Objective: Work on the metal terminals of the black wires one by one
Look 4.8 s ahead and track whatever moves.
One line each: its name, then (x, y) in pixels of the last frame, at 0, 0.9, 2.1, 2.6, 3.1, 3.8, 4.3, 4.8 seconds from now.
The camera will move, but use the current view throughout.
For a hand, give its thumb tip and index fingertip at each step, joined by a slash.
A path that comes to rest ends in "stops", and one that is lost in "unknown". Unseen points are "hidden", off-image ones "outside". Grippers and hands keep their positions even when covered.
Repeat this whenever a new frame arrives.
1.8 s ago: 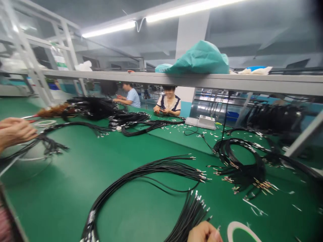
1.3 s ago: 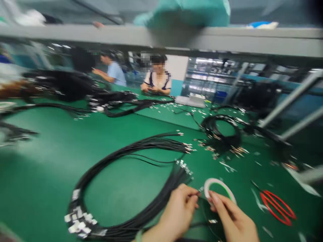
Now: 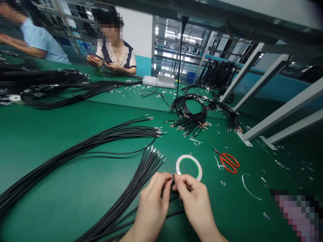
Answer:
left hand: (169, 182)/(174, 181) (170, 182)/(177, 175) (176, 174)/(175, 178) (172, 172)/(173, 178) (173, 176)/(172, 173) (176, 176)/(172, 177) (177, 176)/(174, 184) (174, 176)/(174, 191)
right hand: (176, 176)/(173, 187) (177, 176)/(174, 186) (176, 181)/(168, 184) (175, 180)/(171, 175) (176, 181)/(171, 180) (176, 181)/(172, 186) stops

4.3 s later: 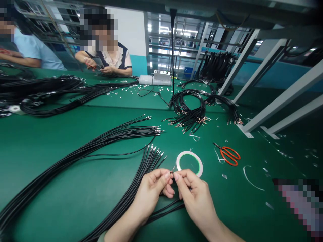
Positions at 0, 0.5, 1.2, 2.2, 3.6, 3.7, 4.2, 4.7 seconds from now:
left hand: (175, 173)/(174, 180) (173, 173)/(174, 187) (174, 174)/(174, 181) (175, 177)/(168, 175) (173, 174)/(173, 183) (174, 175)/(174, 186) (177, 179)/(178, 183) (176, 179)/(175, 180)
right hand: (176, 176)/(173, 182) (176, 175)/(173, 183) (176, 173)/(173, 180) (185, 167)/(183, 154) (176, 173)/(173, 179) (175, 173)/(173, 179) (188, 161)/(185, 166) (181, 167)/(176, 171)

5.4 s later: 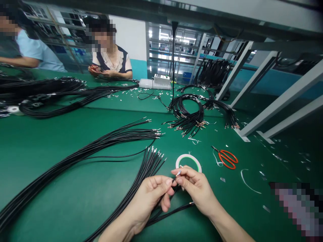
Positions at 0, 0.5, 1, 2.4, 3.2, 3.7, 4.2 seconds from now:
black wire with metal terminal: (174, 179) (174, 182) (194, 223) (173, 184) (172, 184) (174, 179) (171, 210)
small white tape strip: (179, 173) (181, 176) (183, 172) (175, 180) hidden hidden (185, 164)
left hand: (174, 178)/(176, 190) (176, 185)/(180, 184) (194, 222)/(194, 231) (171, 180)/(174, 178) (172, 182)/(175, 183) (169, 180)/(170, 170) (156, 171)/(158, 174)
right hand: (176, 178)/(172, 173) (189, 166)/(181, 163) (186, 171)/(181, 162) (179, 181)/(174, 188) (179, 191)/(168, 172) (178, 179)/(170, 177) (185, 165)/(181, 172)

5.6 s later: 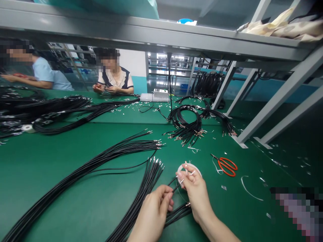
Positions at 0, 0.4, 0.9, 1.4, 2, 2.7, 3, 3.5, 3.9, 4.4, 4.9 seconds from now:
black wire with metal terminal: (172, 182) (173, 185) (172, 184) (173, 187) (173, 183) (177, 187) (176, 188) (178, 188) (180, 188) stops
small white tape strip: (187, 169) (186, 168) (188, 170) (185, 174) (179, 179) hidden hidden hidden hidden hidden hidden
left hand: (172, 191)/(175, 193) (169, 190)/(171, 194) (171, 188)/(172, 193) (174, 188)/(175, 197) (170, 190)/(170, 182) (172, 195)/(174, 187) (174, 197)/(177, 188) (173, 195)/(181, 186) (174, 198)/(181, 190) (174, 199)/(182, 188) (173, 198)/(183, 185)
right hand: (180, 170)/(184, 166) (179, 174)/(183, 167) (177, 178)/(184, 168) (175, 179)/(180, 169) (185, 185)/(180, 190) (182, 187)/(180, 200) (181, 188)/(180, 200) (183, 193)/(179, 202) (184, 190)/(182, 204) (185, 188)/(182, 201) (184, 187)/(181, 199)

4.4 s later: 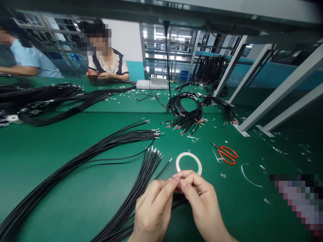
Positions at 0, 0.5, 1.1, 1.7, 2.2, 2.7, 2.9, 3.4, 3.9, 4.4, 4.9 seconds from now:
black wire with metal terminal: (179, 179) (179, 179) (175, 178) (171, 176) (171, 175) (171, 175) (171, 175) stops
left hand: (171, 191)/(180, 180) (170, 189)/(181, 177) (177, 181)/(177, 177) (173, 173)/(173, 178) (170, 174)/(170, 174) (172, 174)/(172, 179) (172, 174)/(173, 182) (171, 174)/(174, 187) (175, 175)/(171, 177) (172, 174)/(172, 186) (171, 174)/(172, 189)
right hand: (182, 180)/(179, 193) (182, 179)/(178, 191) (178, 178)/(176, 189) (176, 180)/(169, 180) (176, 178)/(173, 178) (177, 177)/(174, 179) (177, 178)/(174, 180) (175, 176)/(173, 180) stops

